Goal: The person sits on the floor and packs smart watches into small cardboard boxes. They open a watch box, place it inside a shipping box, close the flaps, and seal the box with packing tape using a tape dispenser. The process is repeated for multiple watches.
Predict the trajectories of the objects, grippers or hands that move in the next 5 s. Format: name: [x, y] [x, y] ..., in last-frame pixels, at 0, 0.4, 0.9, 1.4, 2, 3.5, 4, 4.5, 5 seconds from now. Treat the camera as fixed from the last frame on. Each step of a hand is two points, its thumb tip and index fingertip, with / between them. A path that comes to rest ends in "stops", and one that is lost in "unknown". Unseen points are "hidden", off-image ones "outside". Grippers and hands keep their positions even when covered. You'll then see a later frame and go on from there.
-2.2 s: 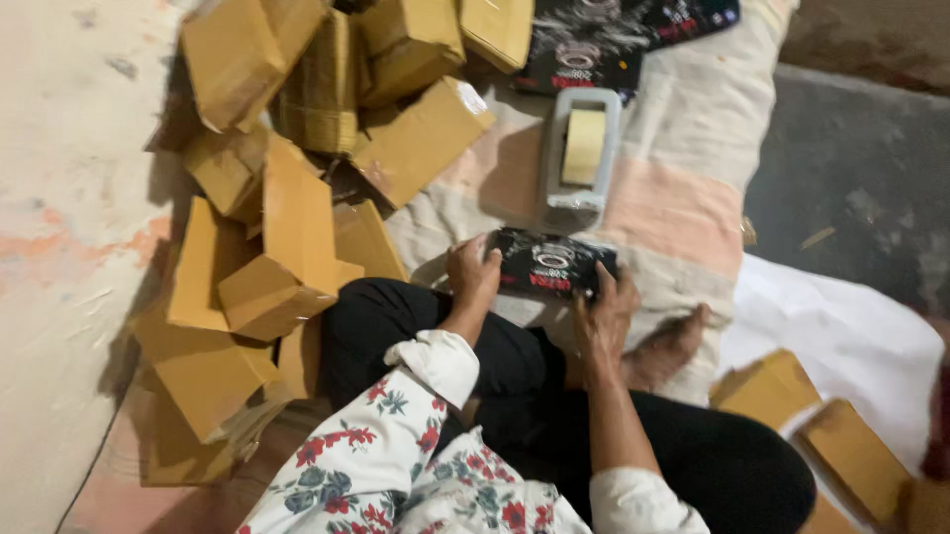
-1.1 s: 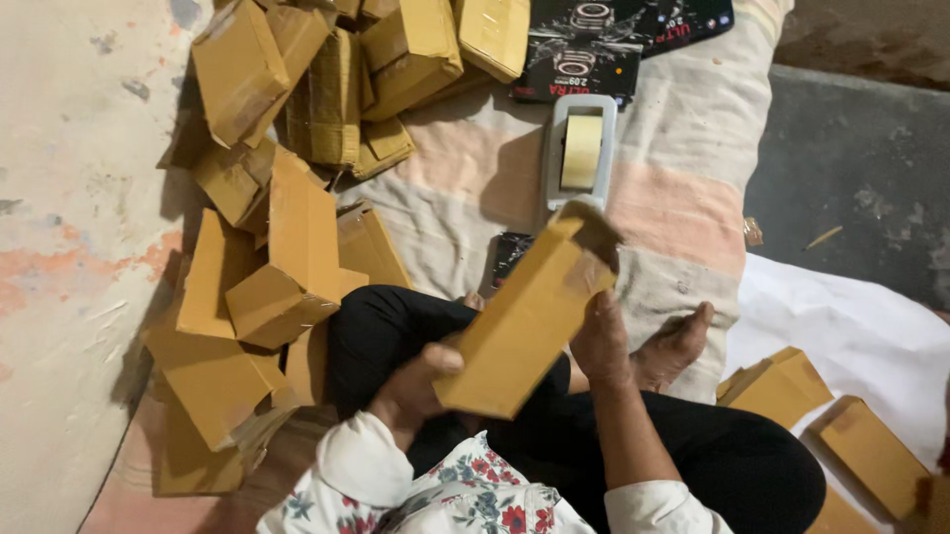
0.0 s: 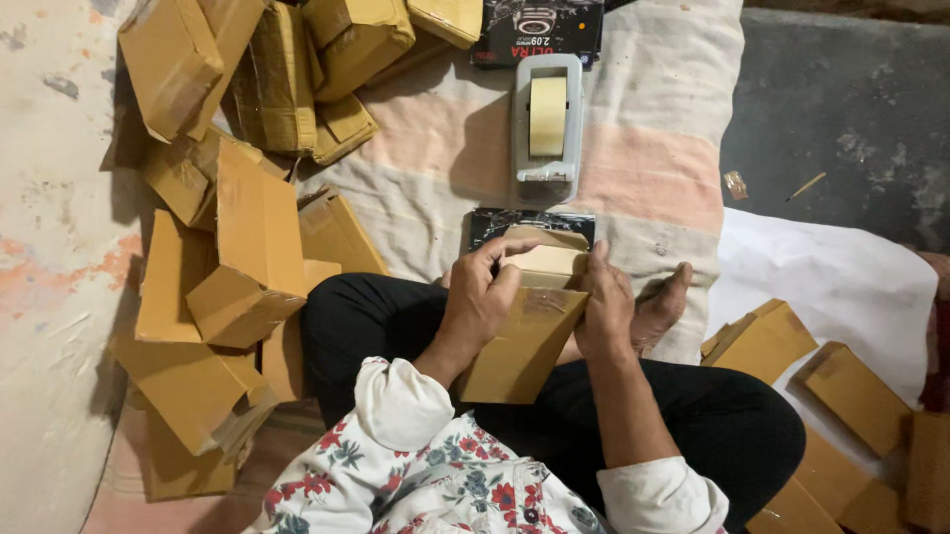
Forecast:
black smart watch box: [531, 227] [531, 227] [512, 240] [630, 192] [598, 213] [451, 293] [451, 285] [476, 298] [476, 285]
small brown cardboard shipping box: [522, 329] [511, 338] [494, 341] [497, 337] [504, 341] [491, 350] [487, 347] [491, 351] [494, 344]
left hand: [512, 265]/[532, 247] [469, 280]/[490, 264] [444, 277]/[477, 276] [447, 266]/[482, 267] [466, 276]/[500, 280] [471, 264]/[479, 272] [466, 264]/[480, 264] [474, 264]/[476, 272] [451, 268]/[469, 269]
right hand: [604, 242]/[582, 274] [558, 249]/[605, 216] [549, 257]/[585, 218] [731, 194]/[729, 186] [734, 179]/[741, 150] [506, 292]/[490, 262] [490, 300]/[493, 255] [510, 303]/[517, 270] [530, 264]/[536, 253]

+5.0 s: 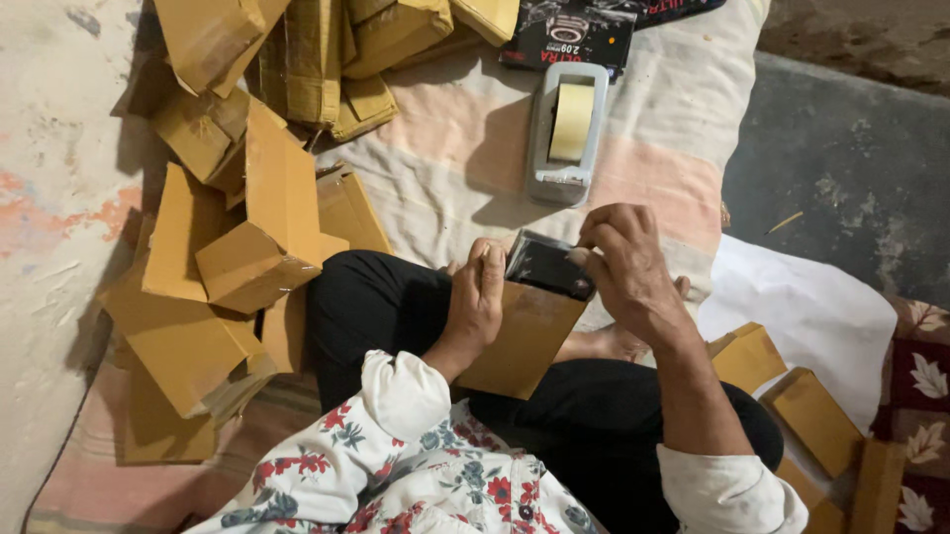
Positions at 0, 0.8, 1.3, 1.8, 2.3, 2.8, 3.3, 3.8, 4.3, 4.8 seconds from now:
black smart watch box: [546, 266] [516, 273] [508, 278] [501, 272] [548, 265] hidden hidden hidden hidden hidden
small brown cardboard shipping box: [521, 332] [517, 332] [514, 339] [511, 324] [519, 326] [534, 335] [528, 326] [507, 316] [526, 289] [530, 295]
left hand: [492, 253]/[504, 256] [488, 249]/[502, 260] [476, 253]/[496, 260] [474, 252]/[494, 257] [527, 258]/[529, 254] [558, 261]/[551, 262] [549, 277]/[528, 253] [541, 257]/[537, 233] [554, 223]/[550, 215] [546, 226]/[538, 212]
right hand: [567, 257]/[575, 247] [547, 277]/[546, 261] [533, 286]/[527, 260] [531, 299]/[511, 269] [558, 288]/[569, 266] [592, 269]/[587, 263] [568, 278]/[575, 262] [604, 180]/[611, 181] [564, 155]/[578, 164] [569, 190]/[565, 203]

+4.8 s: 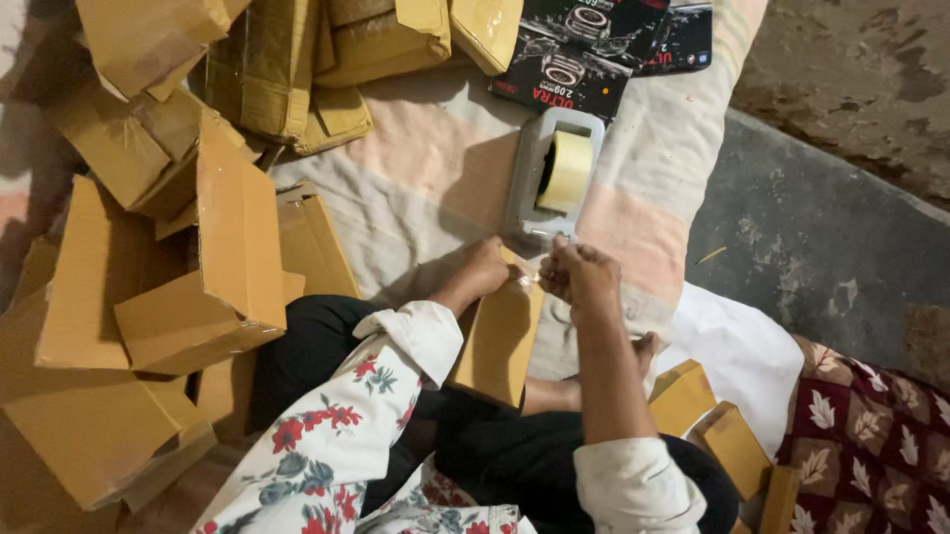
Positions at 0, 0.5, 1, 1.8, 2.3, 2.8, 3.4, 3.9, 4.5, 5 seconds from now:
small brown cardboard shipping box: [499, 332] [495, 332] [481, 342] [541, 385] [544, 424] [559, 423] [545, 412] [498, 405] [527, 322] [522, 295]
strip of clear packing tape: [555, 237] [532, 241] [515, 261] [558, 365] [548, 412] [572, 426] hidden hidden hidden hidden
left hand: [523, 264]/[514, 245] [512, 269]/[496, 257] [500, 278]/[488, 267] [544, 390]/[514, 294] [538, 438]/[506, 358] [552, 452]/[591, 436] [561, 441]/[577, 413] [522, 391]/[510, 362] [509, 279]/[474, 265] [493, 233]/[478, 238]
right hand: [558, 239]/[551, 251] [534, 259]/[533, 272] [531, 253]/[531, 266] [616, 361]/[611, 378] [557, 434]/[561, 454] [567, 430]/[558, 455] [541, 416]/[535, 423] [508, 407]/[530, 389] [606, 318]/[608, 311] [581, 275]/[580, 281]

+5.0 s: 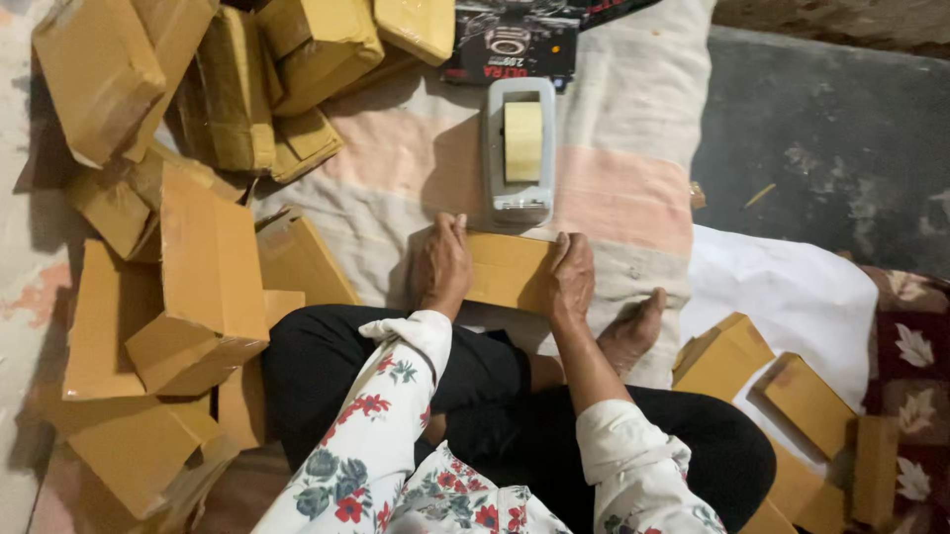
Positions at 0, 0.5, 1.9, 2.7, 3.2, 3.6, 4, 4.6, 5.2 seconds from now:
small brown cardboard shipping box: [509, 271] [513, 257] [499, 264] [498, 261] [498, 268] [483, 266] [482, 268] [487, 270] [489, 269]
left hand: [464, 217]/[454, 225] [510, 304]/[477, 220] [487, 300]/[492, 219] [487, 300]/[489, 218] [478, 292]/[486, 227] [471, 294]/[476, 228] [470, 299]/[473, 232] stops
right hand: [563, 238]/[567, 244] [505, 278]/[545, 234] [481, 315]/[498, 236] [474, 309]/[500, 227] [469, 301]/[497, 227] [463, 311]/[483, 233] [476, 315]/[495, 233] [478, 314]/[504, 235] [501, 310]/[523, 237]

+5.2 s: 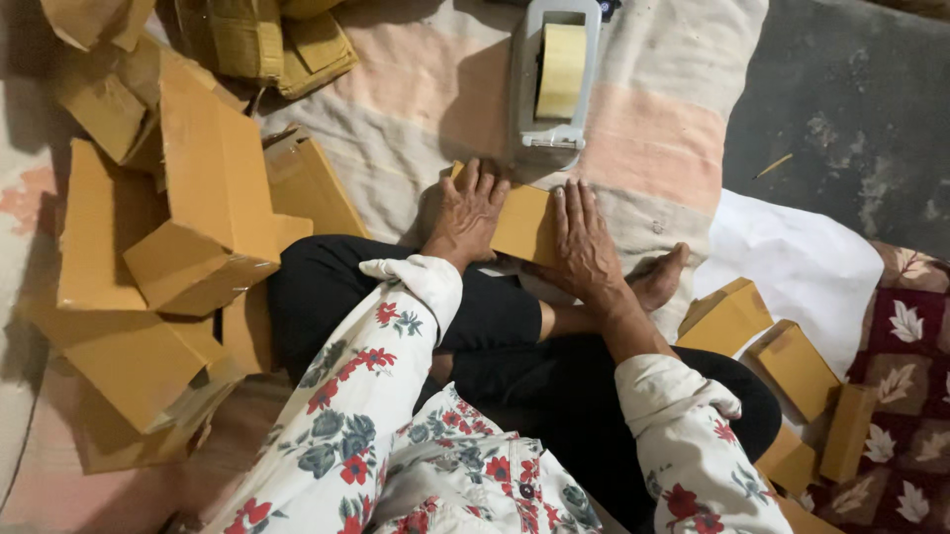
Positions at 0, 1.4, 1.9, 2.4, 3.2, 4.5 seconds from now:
small brown cardboard shipping box: [521, 220] [539, 217] [539, 218] [549, 220] [559, 233] [559, 228]
left hand: [493, 256]/[506, 178] [488, 249]/[495, 180] [488, 245]/[493, 174] [485, 246]/[492, 164] [572, 221]/[552, 174] [531, 174]/[505, 192]
right hand: [529, 264]/[563, 188] [534, 258]/[562, 176] [530, 263]/[541, 180] [540, 263]/[623, 196] [582, 195]/[600, 164] [616, 182]/[637, 199]

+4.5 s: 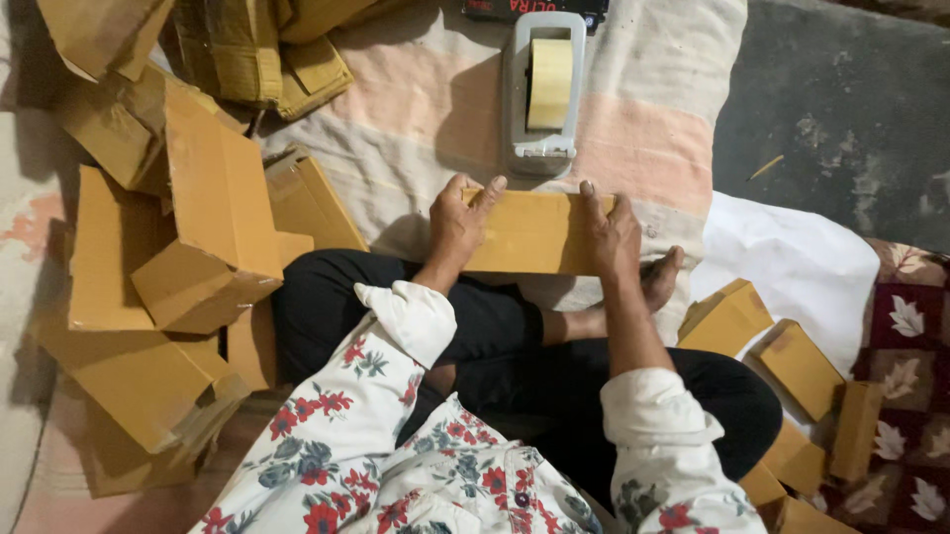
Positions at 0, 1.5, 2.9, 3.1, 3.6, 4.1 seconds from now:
small brown cardboard shipping box: [534, 233] outside [806, 358] stops
black smart watch box: [534, 7] [534, 7] [534, 7] [534, 7] outside outside
left hand: [505, 184]/[483, 203] [516, 207]/[509, 209] [481, 199]/[480, 205] [469, 205]/[464, 195] [464, 199]/[466, 190] [458, 187]/[485, 212]
right hand: [587, 185]/[610, 200] outside [602, 182]/[591, 178] [626, 104]/[620, 107] [565, 7]/[587, 13] outside

